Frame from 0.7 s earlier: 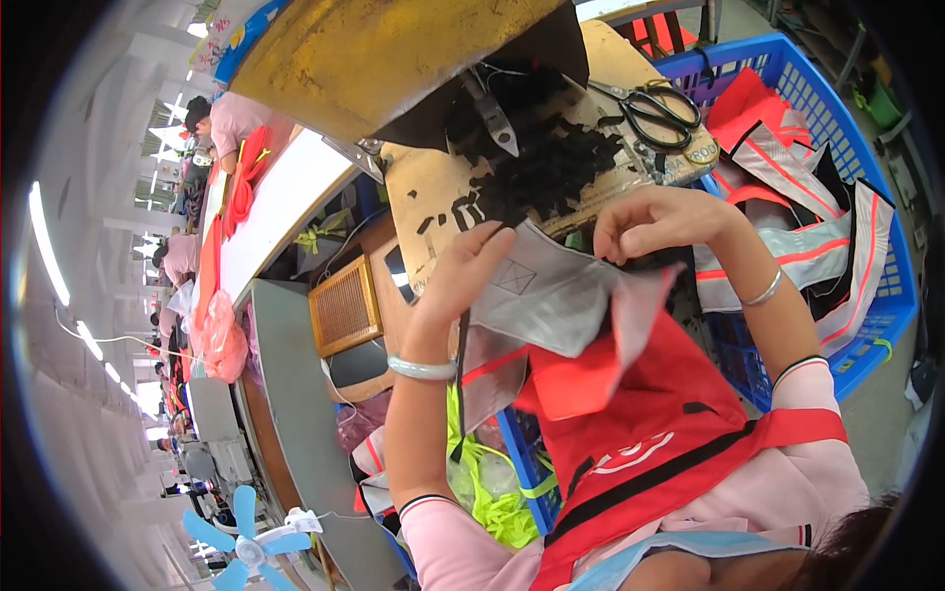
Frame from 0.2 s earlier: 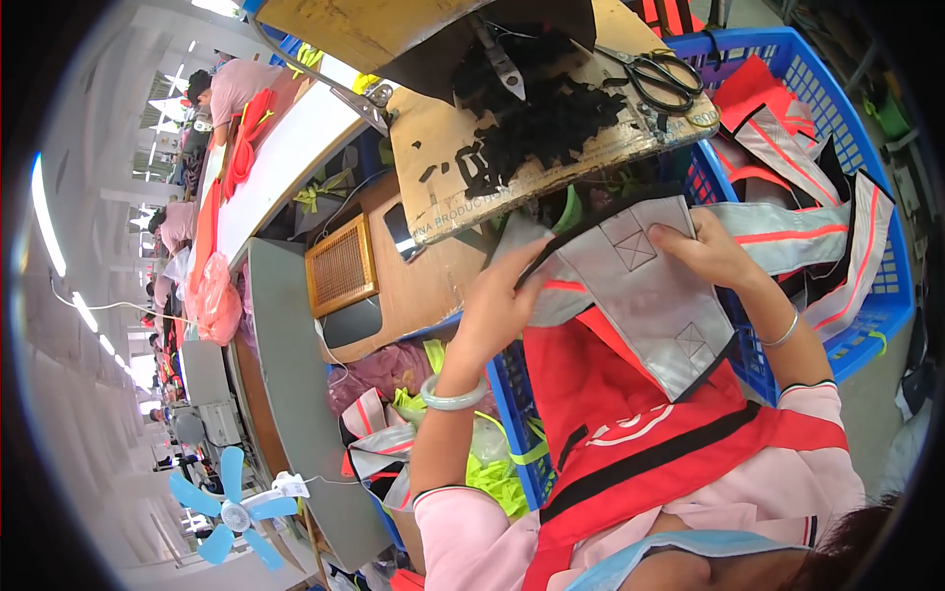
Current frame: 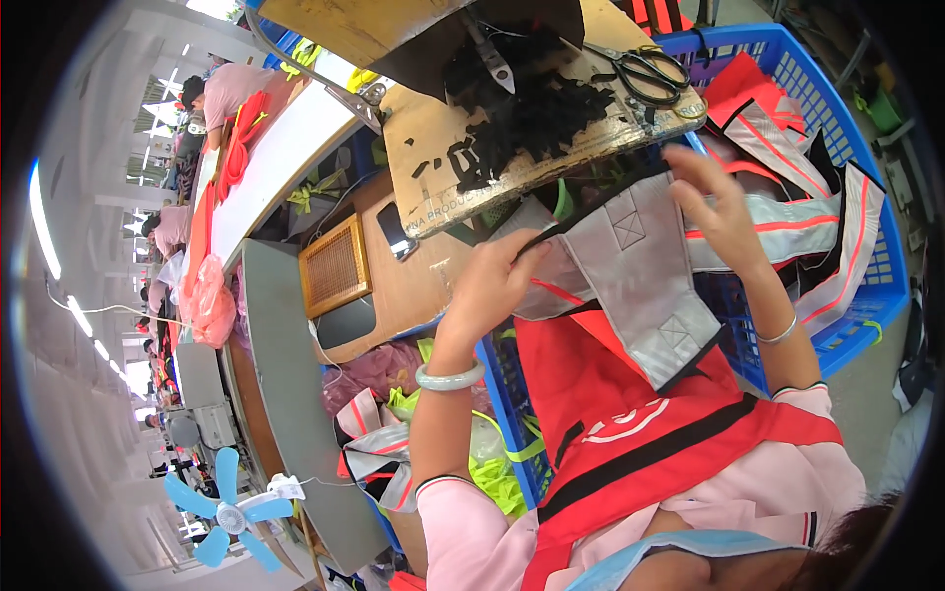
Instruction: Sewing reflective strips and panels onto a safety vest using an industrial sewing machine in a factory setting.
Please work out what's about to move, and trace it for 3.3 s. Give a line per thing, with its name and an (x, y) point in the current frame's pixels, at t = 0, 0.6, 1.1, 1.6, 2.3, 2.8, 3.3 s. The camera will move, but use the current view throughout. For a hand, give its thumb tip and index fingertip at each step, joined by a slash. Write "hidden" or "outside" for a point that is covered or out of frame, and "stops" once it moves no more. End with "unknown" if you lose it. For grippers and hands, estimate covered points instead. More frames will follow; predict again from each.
grey and red safety vest with black trim: (635, 273) (620, 244) (596, 202) (607, 192) (650, 271) (642, 237) (626, 216)
left hand: (537, 251)/(539, 236) (523, 175)/(518, 182) (496, 121)/(495, 127) (470, 125)/(473, 130) (549, 212)/(549, 209) (518, 138)/(517, 141) (500, 113)/(495, 123)
right hand: (673, 196)/(669, 175) (578, 152)/(579, 144) (542, 103)/(544, 102) (566, 78)/(572, 84) (628, 221)/(636, 221) (617, 136)/(607, 143) (599, 108)/(596, 119)

